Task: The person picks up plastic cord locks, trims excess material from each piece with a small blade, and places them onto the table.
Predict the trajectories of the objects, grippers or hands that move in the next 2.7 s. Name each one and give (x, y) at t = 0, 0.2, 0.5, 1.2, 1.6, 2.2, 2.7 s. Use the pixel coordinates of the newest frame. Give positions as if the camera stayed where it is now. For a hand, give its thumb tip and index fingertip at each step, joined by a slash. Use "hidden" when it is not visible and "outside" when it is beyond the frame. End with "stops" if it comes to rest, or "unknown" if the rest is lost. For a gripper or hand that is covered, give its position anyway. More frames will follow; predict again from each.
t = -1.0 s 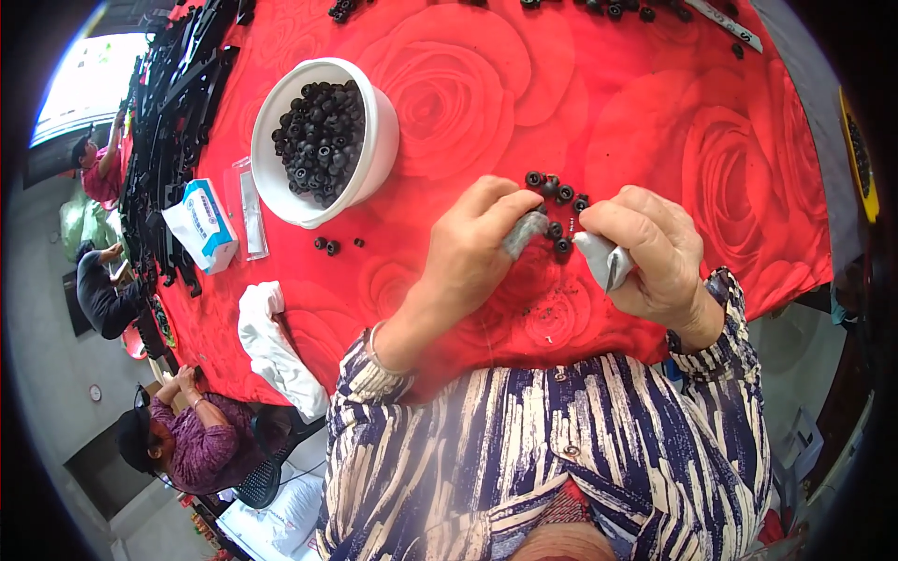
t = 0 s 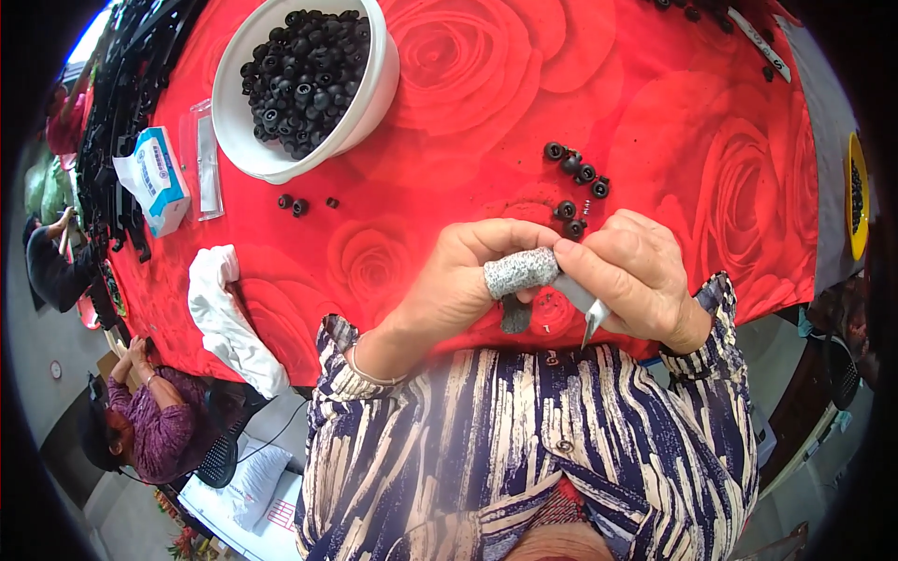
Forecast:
small metal blade: (592, 324) (602, 330) (599, 226) (560, 234) (558, 234) (555, 237) (563, 224)
left hand: (542, 262)/(561, 245) (545, 265)/(563, 249) (539, 267)/(553, 239) (532, 263)/(545, 231) (531, 262)/(544, 231) (523, 249)/(543, 223) (531, 255)/(547, 228)
right hand: (578, 284)/(565, 245) (576, 289)/(573, 252) (589, 257)/(577, 204) (573, 248)/(561, 214) (573, 248)/(562, 213) (564, 254)/(558, 227) (579, 233)/(568, 201)

